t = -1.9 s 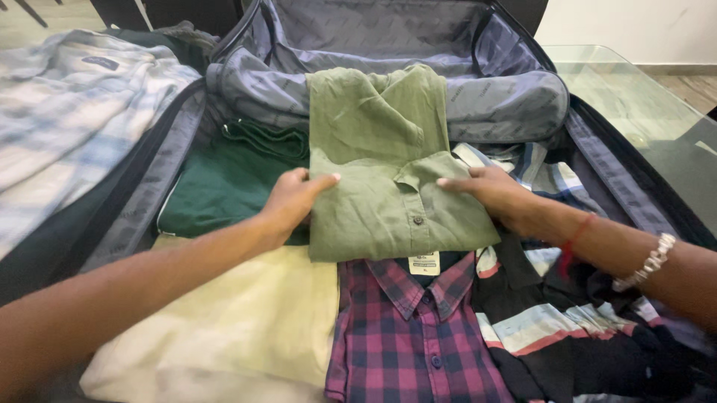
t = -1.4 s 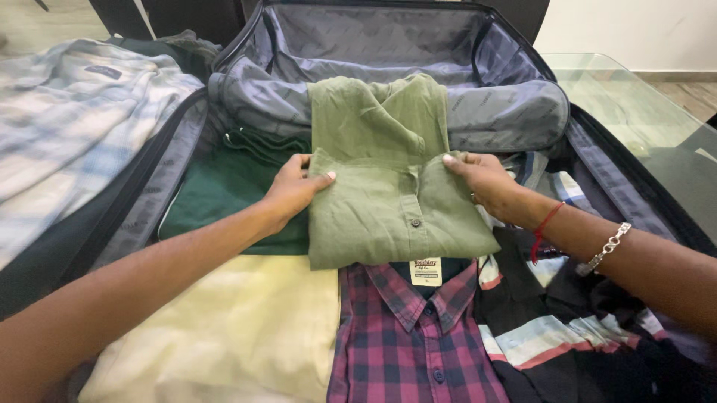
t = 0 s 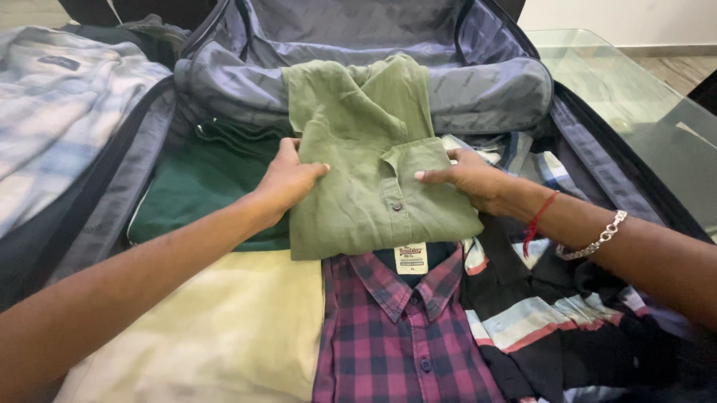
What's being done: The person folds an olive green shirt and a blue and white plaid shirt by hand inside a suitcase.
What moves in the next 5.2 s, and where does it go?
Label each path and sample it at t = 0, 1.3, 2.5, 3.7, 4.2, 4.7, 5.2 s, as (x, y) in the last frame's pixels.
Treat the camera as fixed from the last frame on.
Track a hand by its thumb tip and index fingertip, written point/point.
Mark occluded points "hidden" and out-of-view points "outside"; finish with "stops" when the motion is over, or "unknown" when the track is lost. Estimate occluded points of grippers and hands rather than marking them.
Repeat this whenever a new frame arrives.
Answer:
olive green button-up shirt: (373, 162) (375, 202) (381, 253) (385, 265) (388, 262) (390, 263) (390, 246)
left hand: (328, 164)/(308, 148) (314, 224)/(314, 215) (272, 277)/(319, 250) (292, 290)/(331, 275) (291, 177)/(301, 150) (327, 130)/(313, 120) (330, 112)/(329, 87)
right hand: (419, 177)/(419, 166) (445, 222)/(440, 224) (501, 293)/(416, 238) (474, 281)/(426, 266) (478, 168)/(435, 163) (409, 110)/(397, 105) (408, 91)/(402, 86)

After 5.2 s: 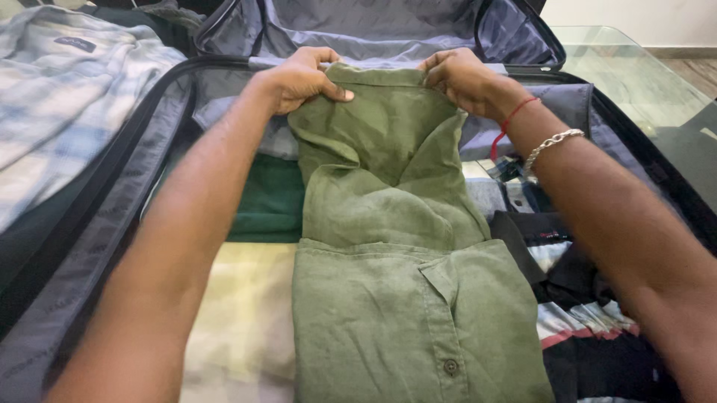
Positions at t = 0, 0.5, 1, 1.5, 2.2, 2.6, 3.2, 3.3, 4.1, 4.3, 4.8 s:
olive green button-up shirt: (401, 241) (402, 248) (399, 250) (398, 257) (396, 256) (400, 240) (399, 246) (397, 245) (386, 154) (390, 150) (388, 167)
left hand: (348, 101)/(348, 76) (343, 110)/(292, 99) (353, 130)/(342, 136) (287, 258)/(348, 230) (294, 319)/(351, 296) (320, 287)/(348, 268) (326, 298)/(354, 279) (328, 292)/(352, 277) (344, 141)/(339, 155) (340, 144)/(326, 128) (322, 168)/(297, 159)
right hand: (428, 84)/(422, 78) (429, 138)/(457, 143) (414, 139)/(416, 133) (517, 259)/(443, 222) (486, 299)/(440, 269) (480, 287)/(443, 257) (491, 298)/(443, 259) (493, 299)/(445, 259) (429, 158)/(428, 162) (440, 143)/(434, 146) (448, 167)/(457, 175)

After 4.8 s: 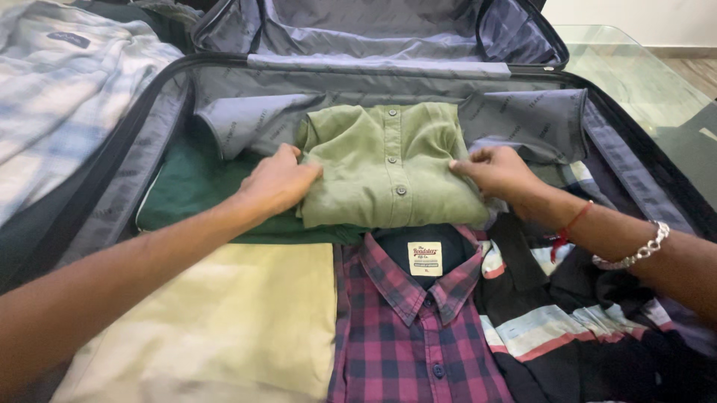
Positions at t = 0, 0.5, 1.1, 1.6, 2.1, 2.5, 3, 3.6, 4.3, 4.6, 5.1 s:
olive green button-up shirt: (390, 166) (391, 167) (393, 169) (414, 214) (411, 249) (411, 250) (407, 246) stops
grey fabric suitcase divider flap: (470, 116) (470, 116) (470, 116) (470, 116) (470, 116) (470, 116) (470, 116) (470, 116) (470, 116) (402, 121) (404, 35)
left hand: (322, 167)/(297, 157) (332, 144)/(328, 155) (337, 166)/(320, 187) (328, 204)/(310, 199) (333, 177)/(310, 200) (334, 170)/(306, 173) (321, 146)/(321, 163) (329, 177)/(316, 149) (253, 141)/(182, 85) (232, 126)/(223, 96) outside
right hand: (451, 165)/(459, 173) (433, 156)/(434, 167) (448, 155)/(444, 174) (479, 184)/(468, 192) (469, 201)/(499, 186) (460, 188)/(467, 183) (479, 169)/(478, 152) (503, 163)/(502, 147) (552, 124)/(595, 68) (573, 119)/(578, 103) outside

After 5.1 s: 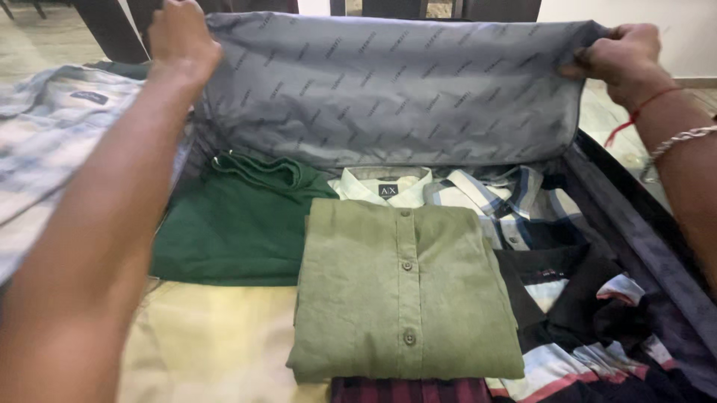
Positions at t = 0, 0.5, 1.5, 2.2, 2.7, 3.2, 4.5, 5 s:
olive green button-up shirt: (403, 291) (403, 291) (400, 289) (400, 286) (401, 289) (440, 228) (429, 241) (425, 238)
grey fabric suitcase divider flap: (392, 90) (386, 126) (374, 134) stops
left hand: (202, 35)/(194, 24) (296, 110)/(278, 102) (335, 250)/(304, 231) (378, 328)/(377, 263) (375, 325)/(375, 264) (397, 260)/(387, 211) (369, 236)/(374, 222) (380, 224)/(375, 198)
right hand: (575, 49)/(583, 45) (467, 123)/(476, 99) (443, 264)/(476, 218) (471, 308)/(481, 282) (443, 298)/(440, 304) (477, 193)/(466, 187) (486, 194)/(517, 214) (451, 221)/(457, 212)

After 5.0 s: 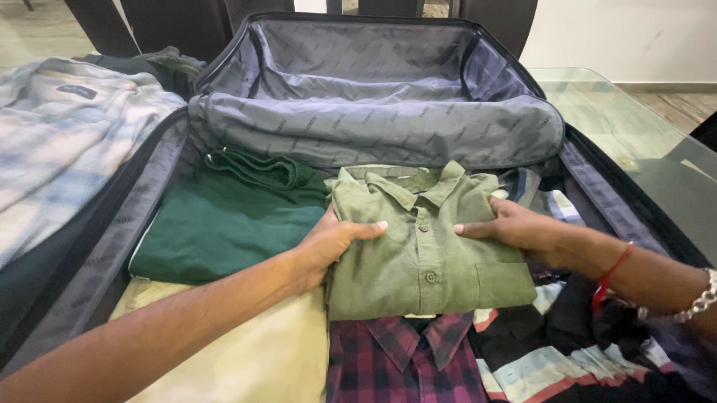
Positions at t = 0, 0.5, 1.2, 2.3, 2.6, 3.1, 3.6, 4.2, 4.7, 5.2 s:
olive green button-up shirt: (429, 244) (506, 174) (524, 207) (530, 208) (525, 206) (528, 204) (525, 208) (522, 209) (511, 205) (511, 205)
left hand: (386, 228)/(381, 203) (438, 178)/(415, 133) (460, 193)/(441, 188) (481, 143)/(452, 147) (462, 133)/(451, 129) (483, 165)/(473, 151) (483, 198)/(466, 169) (481, 197)/(463, 171) (491, 211)/(446, 170) (494, 223)/(458, 179)
right hand: (456, 227)/(462, 218) (551, 150)/(549, 137) (556, 201)/(579, 160) (521, 147)/(547, 128) (554, 131)/(557, 132) (555, 176)/(560, 155) (567, 160)/(565, 162) (553, 208)/(542, 188) (559, 228)/(546, 180) (539, 209)/(516, 166)

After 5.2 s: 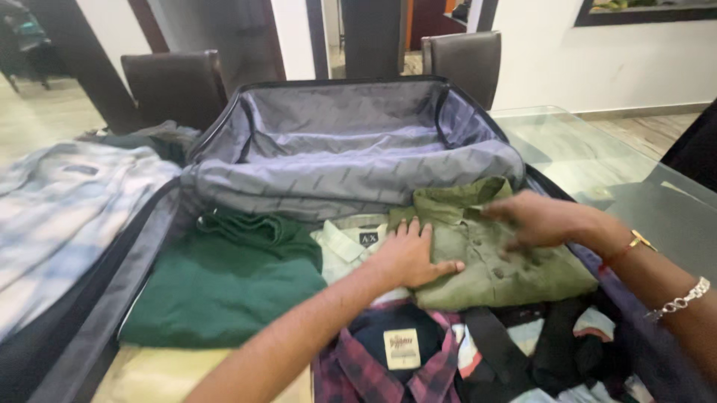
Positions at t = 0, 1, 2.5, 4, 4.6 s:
blue and white plaid shirt: (65, 224) (65, 224) outside (303, 311) (280, 336)
left hand: (460, 268)/(424, 223) (129, 224)/(99, 211) (89, 141)/(100, 138) (206, 215)/(222, 226) (212, 256)/(227, 261)
right hand: (503, 251)/(477, 209) (257, 234)/(255, 221) (153, 144)/(120, 182) (499, 209)/(492, 182) (458, 288)/(467, 279)

